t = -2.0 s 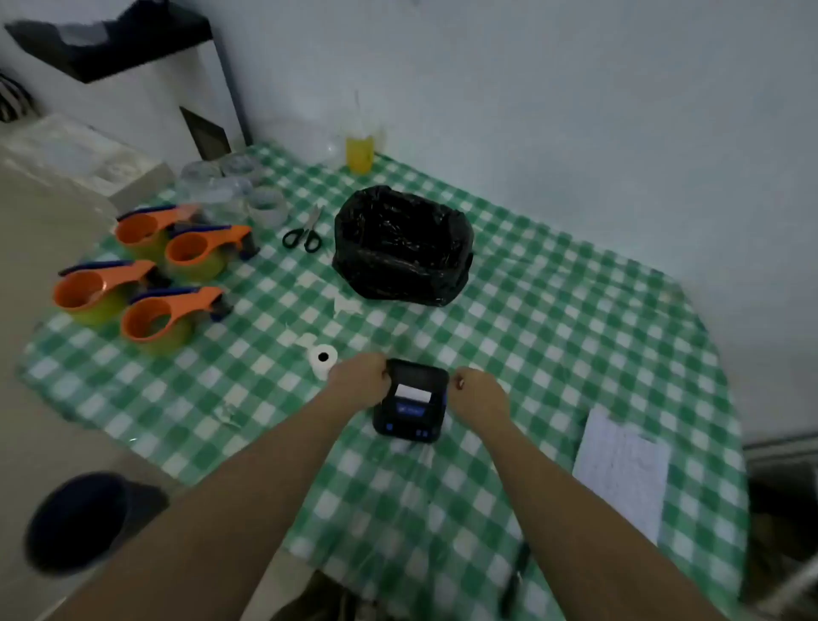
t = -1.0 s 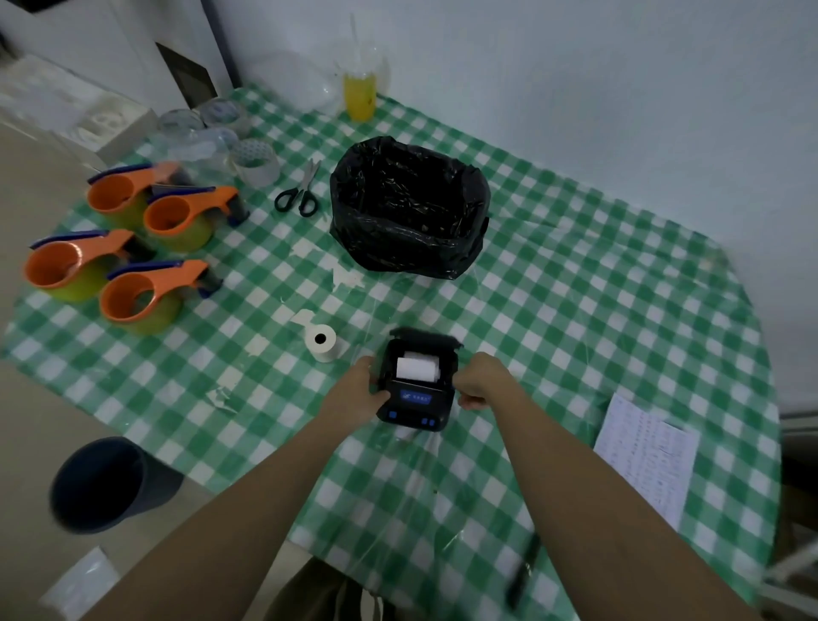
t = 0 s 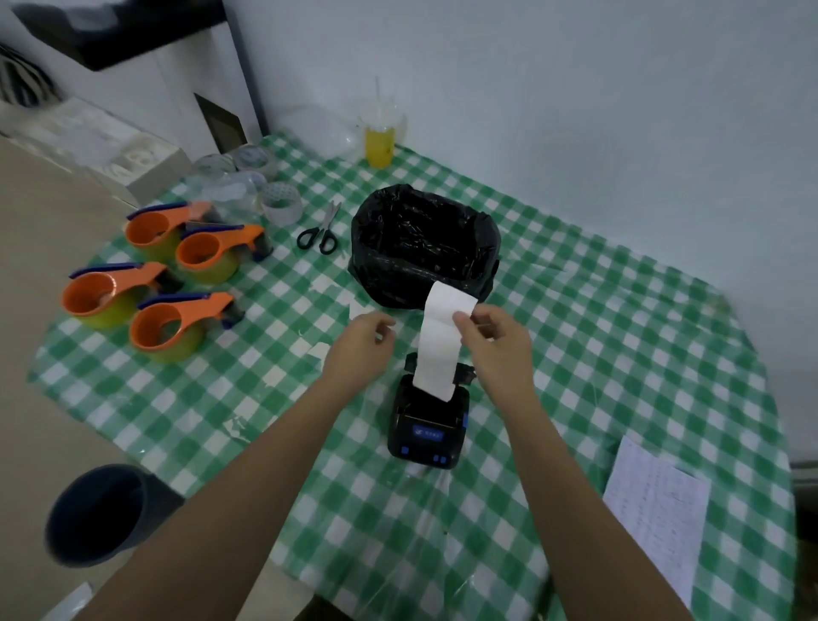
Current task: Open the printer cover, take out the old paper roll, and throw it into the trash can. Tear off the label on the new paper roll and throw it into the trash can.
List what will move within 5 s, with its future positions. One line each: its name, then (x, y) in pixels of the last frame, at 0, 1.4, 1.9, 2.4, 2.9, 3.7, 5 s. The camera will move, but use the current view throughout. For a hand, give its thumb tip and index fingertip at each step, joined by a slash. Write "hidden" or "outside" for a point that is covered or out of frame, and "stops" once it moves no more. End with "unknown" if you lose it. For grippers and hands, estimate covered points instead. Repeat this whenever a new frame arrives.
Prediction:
nearly used-up paper roll: (444, 327) (409, 249) stops
full white paper roll: hidden (358, 363) (432, 359) (460, 378) (465, 380) (463, 370) (456, 365)
small red-bordered sticker: hidden hidden (435, 341) (460, 360) (462, 367) stops
left hand: (391, 327)/(392, 319) (368, 371)/(361, 342) (427, 359)/(428, 314) (447, 352)/(461, 341) (451, 326)/(462, 367) (447, 338)/(459, 346) (450, 333)/(454, 343)
right hand: (459, 314)/(459, 327) (400, 344)/(392, 336) (437, 364)/(442, 341) (479, 360)/(471, 340) (475, 372)/(476, 349) (469, 370)/(478, 355) (475, 365)/(468, 372)

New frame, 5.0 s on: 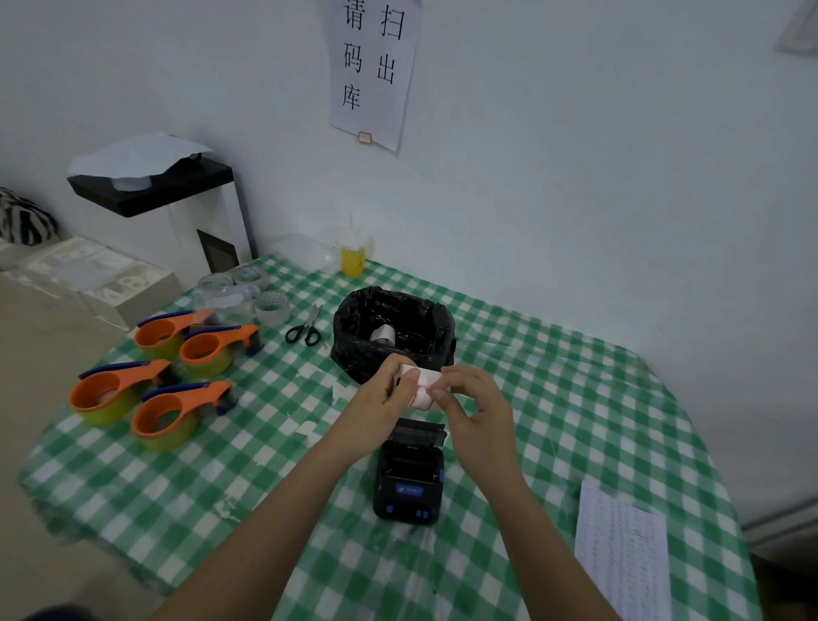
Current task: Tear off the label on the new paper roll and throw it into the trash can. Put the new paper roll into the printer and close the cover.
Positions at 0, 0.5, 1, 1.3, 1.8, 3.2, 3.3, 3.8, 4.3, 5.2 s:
full white paper roll: (421, 387) (401, 380) (379, 356) (381, 354) (415, 375) (417, 456) (415, 456) (409, 457) (413, 458) (413, 473)
small red-bordered sticker: (424, 396) (420, 394) (415, 314) hidden hidden hidden hidden hidden hidden hidden
left hand: (416, 371)/(420, 381) (389, 362)/(392, 378) (372, 342)/(370, 360) (374, 339)/(375, 355) (416, 341)/(413, 363) (400, 470)/(401, 454) (401, 474)/(401, 472) (401, 477)/(405, 473) (403, 477)/(408, 474) (405, 462)/(394, 439)
right hand: (435, 391)/(430, 394) (437, 389)/(433, 388) (417, 318)/(416, 319) (409, 314)/(405, 317) (416, 386)/(410, 377) (412, 466)/(423, 446) (411, 469)/(421, 447) (413, 468)/(412, 448) (438, 475)/(429, 456) (430, 473)/(429, 463)

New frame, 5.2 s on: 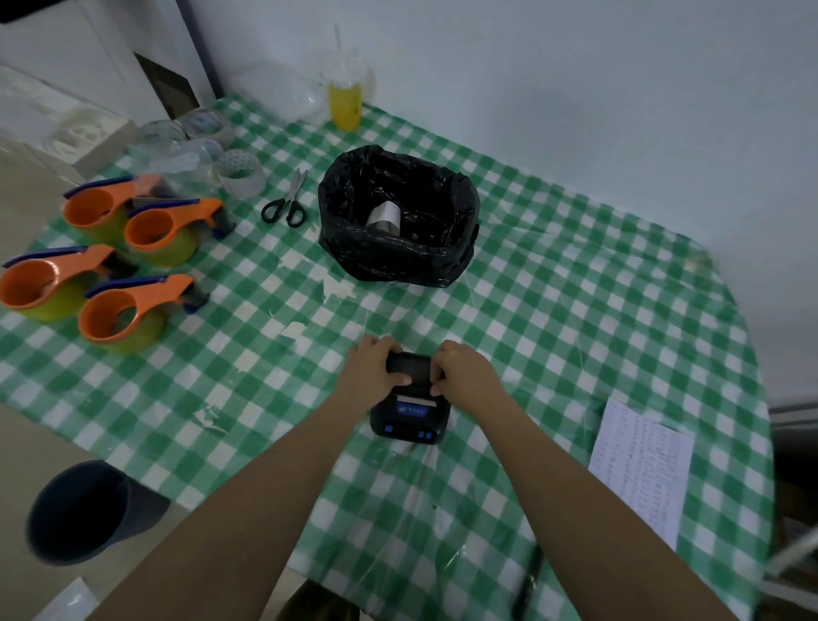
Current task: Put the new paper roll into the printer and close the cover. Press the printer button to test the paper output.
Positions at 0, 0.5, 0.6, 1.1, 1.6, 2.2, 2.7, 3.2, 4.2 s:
left hand: (408, 379)/(396, 350) (404, 379)/(396, 348) (397, 379)/(396, 359) (388, 428)/(387, 373) stops
right hand: (437, 392)/(436, 380) (444, 377)/(438, 373) (442, 386)/(435, 378) (437, 427)/(436, 377) stops

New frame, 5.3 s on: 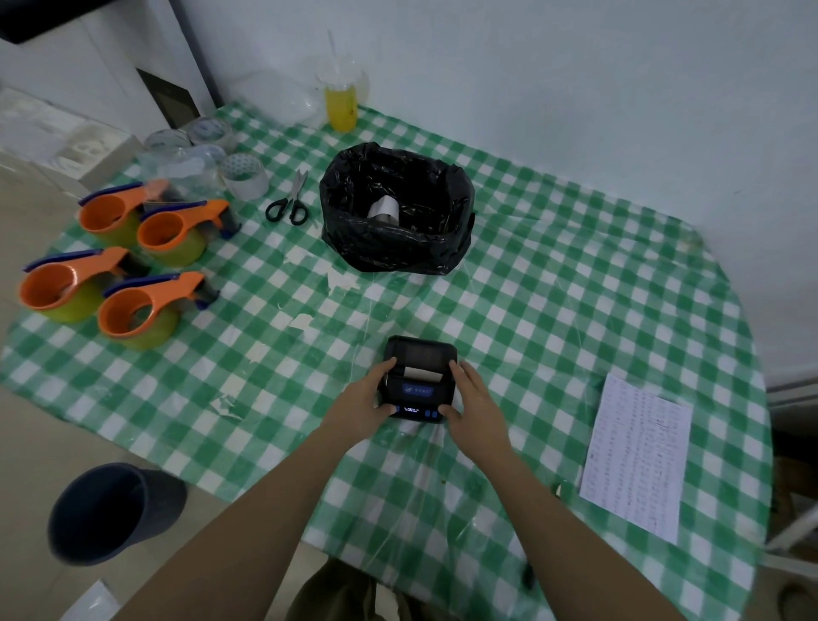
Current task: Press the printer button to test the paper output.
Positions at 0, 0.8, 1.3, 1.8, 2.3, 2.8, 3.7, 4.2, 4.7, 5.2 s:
right hand: (444, 402)/(454, 357) (438, 411)/(451, 379) stops

